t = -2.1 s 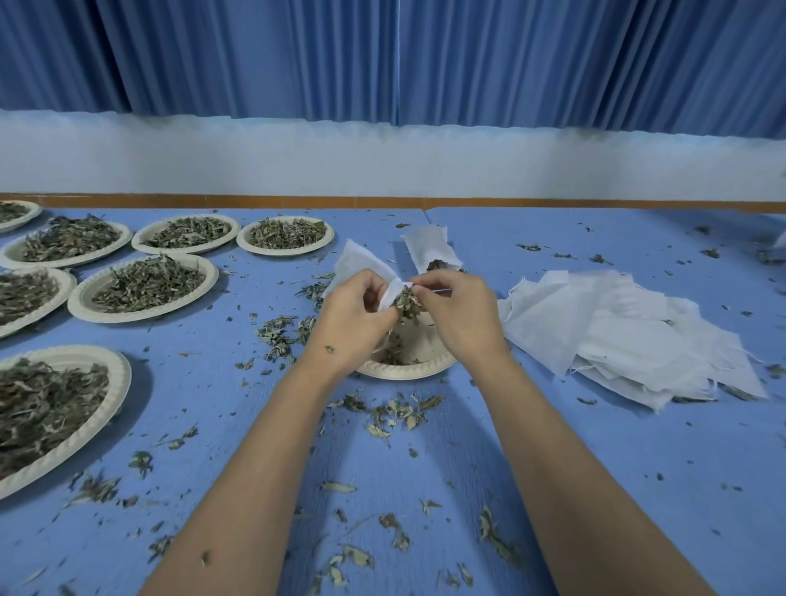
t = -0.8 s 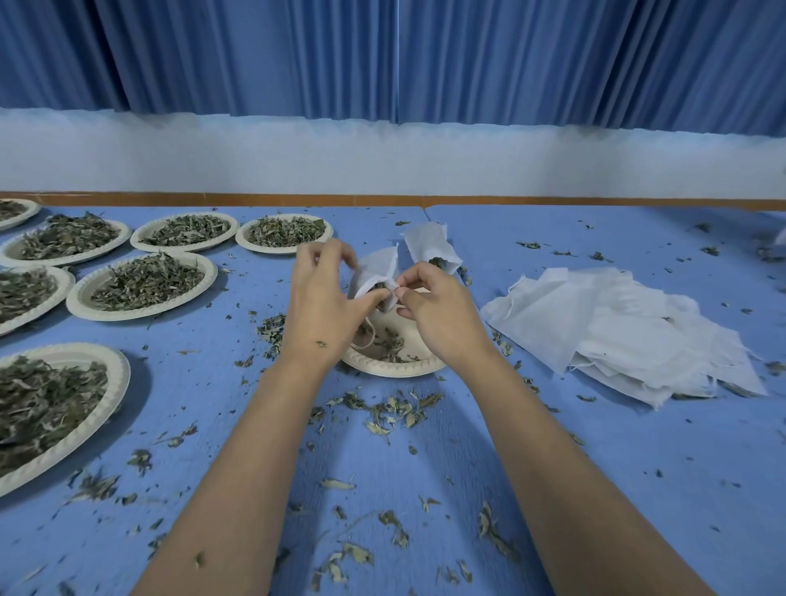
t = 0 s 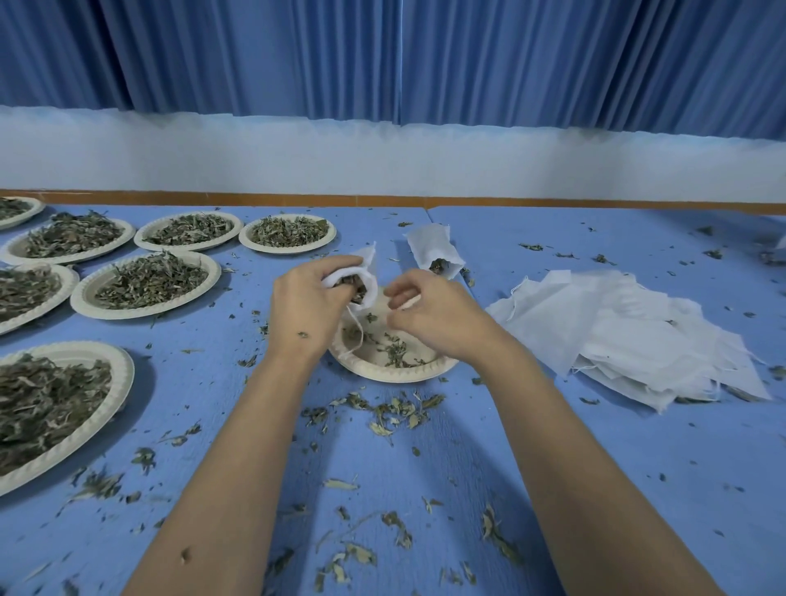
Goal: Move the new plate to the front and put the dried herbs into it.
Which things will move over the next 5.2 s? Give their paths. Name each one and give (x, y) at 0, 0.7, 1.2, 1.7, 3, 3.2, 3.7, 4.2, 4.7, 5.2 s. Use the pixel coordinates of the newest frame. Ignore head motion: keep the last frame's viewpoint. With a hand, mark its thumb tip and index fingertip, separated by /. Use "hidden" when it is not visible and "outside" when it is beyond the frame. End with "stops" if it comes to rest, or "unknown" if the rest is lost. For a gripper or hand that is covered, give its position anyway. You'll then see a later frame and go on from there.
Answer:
white filter paper bag: (355, 278) (346, 269) (346, 266) (377, 266) (336, 275) (334, 275) (364, 266) stops
left hand: (344, 282)/(361, 257) (327, 268)/(344, 241) (327, 270)/(335, 239) (374, 266)/(360, 254) (387, 285)/(385, 275) (400, 286)/(382, 279) (350, 282)/(354, 275) (347, 273)/(347, 269) stops
right hand: (381, 309)/(382, 299) (388, 313)/(376, 296) (377, 339)/(350, 344) (401, 292)/(395, 283) (405, 293)/(390, 287) (408, 282)/(391, 286) (433, 313)/(428, 305) (390, 336)/(371, 341) (379, 310)/(373, 318) (378, 326)/(380, 332)

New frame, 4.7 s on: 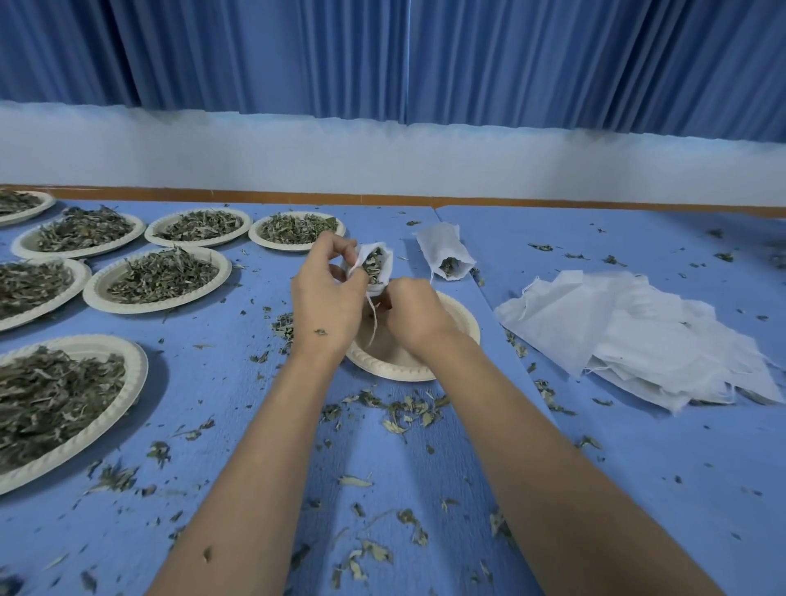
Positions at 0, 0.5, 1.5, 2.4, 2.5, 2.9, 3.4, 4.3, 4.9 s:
white filter paper bag: (373, 264) (377, 265) (400, 274) (389, 279) (393, 275) (397, 265) (389, 274) (399, 274) (401, 272)
left hand: (354, 268)/(356, 263) (359, 267)/(359, 264) (396, 269)/(386, 269) (375, 272)/(369, 269) (385, 273)/(377, 264) (364, 258)/(363, 256) (379, 275)/(368, 269) (370, 272)/(366, 275) (392, 266)/(371, 275)
right hand: (391, 308)/(384, 316) (389, 324)/(392, 330) (396, 276)/(409, 266) (387, 295)/(398, 282) (396, 283)/(408, 279) (422, 266)/(429, 268) (406, 278)/(420, 278) (420, 275)/(408, 248) (420, 278)/(398, 256)

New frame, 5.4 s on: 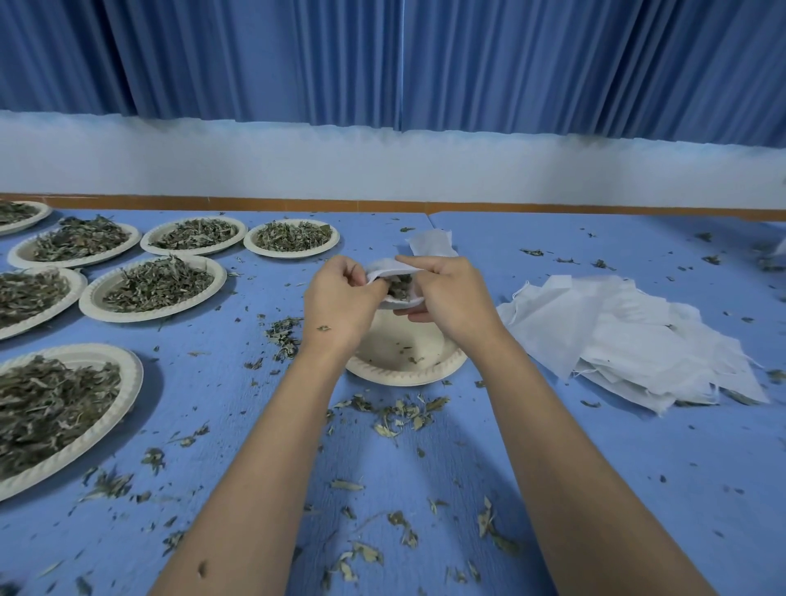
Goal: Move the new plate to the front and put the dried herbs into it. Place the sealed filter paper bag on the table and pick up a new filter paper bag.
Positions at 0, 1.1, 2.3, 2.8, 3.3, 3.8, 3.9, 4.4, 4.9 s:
white filter paper bag: (395, 280) (478, 243) hidden (471, 247) stops
white filter paper bag: (554, 327) (554, 327) (448, 264) (397, 260) (412, 277) (413, 290) (410, 290) stops
left hand: (378, 281)/(362, 283) (454, 262)/(471, 244) (406, 245)/(405, 231) (366, 242)/(369, 228) (387, 262)/(390, 240) (397, 264)/(387, 261) (404, 275)/(394, 261) (376, 272)/(377, 266) (376, 261)/(386, 269)
right hand: (422, 281)/(393, 256) (483, 253)/(481, 255) (478, 242)/(464, 217) (448, 238)/(443, 224) (407, 268)/(413, 244) (404, 270)/(404, 248) (418, 272)/(412, 254) (431, 277)/(432, 274) (416, 271)/(421, 270)

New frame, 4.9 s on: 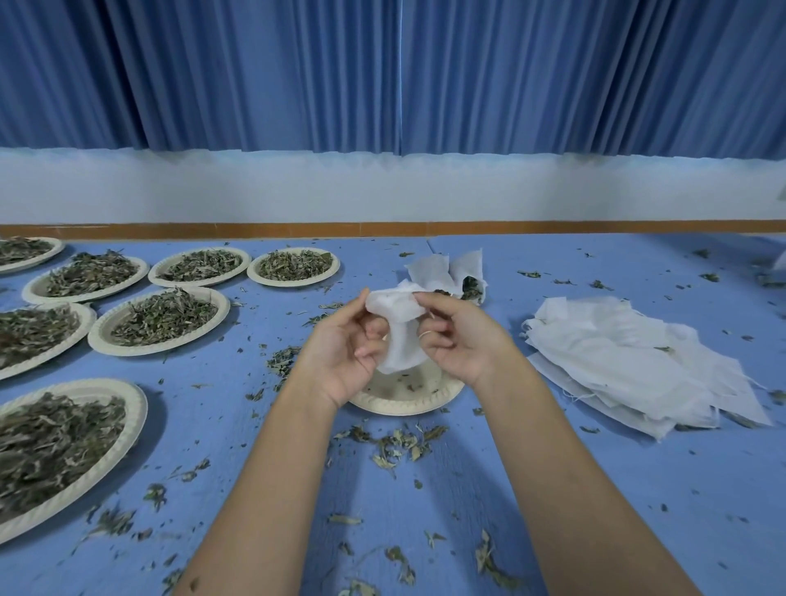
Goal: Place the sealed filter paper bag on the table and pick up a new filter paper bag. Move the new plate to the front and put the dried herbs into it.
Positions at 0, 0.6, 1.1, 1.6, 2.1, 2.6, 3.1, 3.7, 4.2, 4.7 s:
white filter paper bag: (398, 327) (393, 315) (395, 310) (398, 301) (285, 244) (256, 242) (252, 247) (312, 304) (318, 295) (320, 278)
paper plate of dried herbs: (293, 265) (293, 265) (293, 265) (293, 265) (293, 265) (289, 263) (318, 277) (394, 352) (399, 365) (399, 365)
left hand: (372, 293)/(381, 301) (399, 315)/(385, 330) (390, 321)/(375, 313) (378, 316)/(373, 280) (265, 272)/(260, 244) (246, 259)/(239, 265) (245, 267)/(254, 268) (285, 330)/(308, 340) (288, 312)/(289, 289) (311, 284)/(299, 259)
right hand: (411, 301)/(415, 301) (402, 313)/(414, 324) (414, 297)/(431, 324) (419, 296)/(415, 282) (321, 246)/(328, 242) (322, 262)/(321, 265) (366, 279)/(365, 277) (453, 328)/(463, 346) (381, 347)/(401, 316) (389, 377)/(390, 346)

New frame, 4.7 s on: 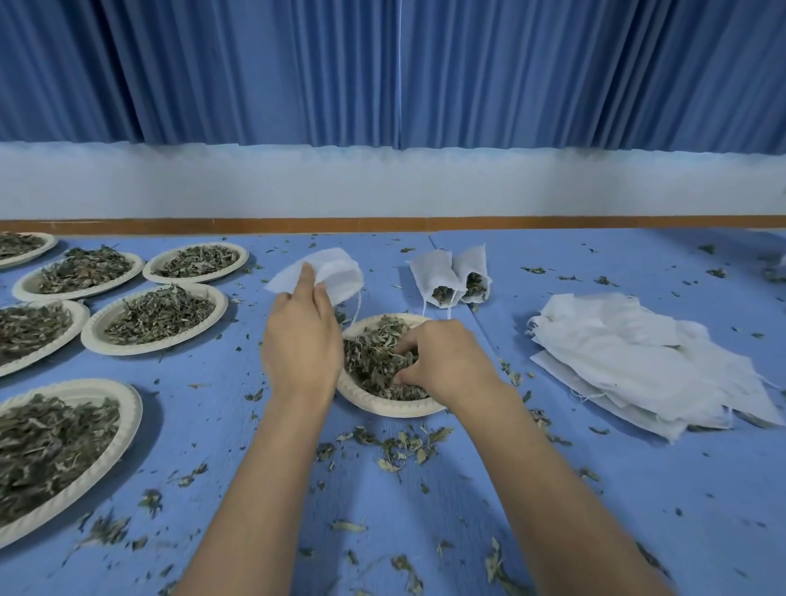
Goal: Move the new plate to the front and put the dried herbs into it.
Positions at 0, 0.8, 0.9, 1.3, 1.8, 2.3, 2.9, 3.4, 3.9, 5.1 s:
white filter paper bag: (322, 274) (387, 319) (378, 315) (390, 319) (365, 291) (360, 293) (392, 304) (396, 296) (385, 306) (395, 311)
clump of dried herbs: hidden (413, 337) (415, 332) (411, 329) (418, 321) (412, 329) (416, 322) (411, 328) (392, 329) (398, 319)
left hand: (312, 280)/(299, 255) (372, 305)/(368, 304) (360, 301)/(355, 298) (371, 296)/(368, 299) (402, 306)/(409, 308) (409, 299)/(413, 301) (425, 324)/(409, 307) (412, 320)/(402, 307) (372, 306)/(367, 303) (402, 320)/(401, 297)
right hand: (392, 377)/(394, 344) (422, 328)/(416, 315) (424, 321)/(416, 309) (416, 333)/(410, 309) (420, 317)/(417, 302) (427, 326)/(422, 323) (409, 342)/(413, 304) (424, 316)/(416, 306) (408, 318)/(402, 323) (419, 309)/(416, 319)

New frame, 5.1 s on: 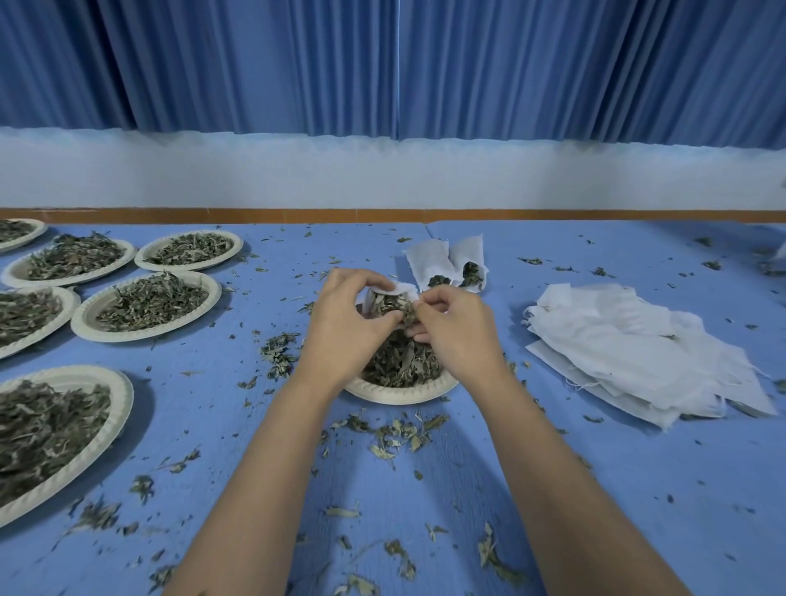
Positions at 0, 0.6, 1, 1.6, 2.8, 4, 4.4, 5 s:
white filter paper bag: (391, 299) (396, 295) (398, 301) (380, 295) (386, 297) (393, 300) (376, 293) (369, 296)
clump of dried herbs: (393, 307) (396, 299) (400, 297) (378, 296) (387, 298) hidden (371, 293) (354, 296)
left hand: (397, 308)/(397, 285) (392, 291)/(391, 273) (396, 302)/(391, 292) (355, 292)/(352, 287) (377, 290)/(369, 284) (361, 299)/(369, 274) (344, 287)/(346, 277) (347, 272)/(350, 286)
right hand: (415, 297)/(412, 307) (412, 297)/(408, 300) (406, 306)/(418, 312) (383, 293)/(395, 287) (394, 296)/(407, 296) (427, 295)/(427, 286) (386, 309)/(390, 293) (404, 358)/(393, 337)

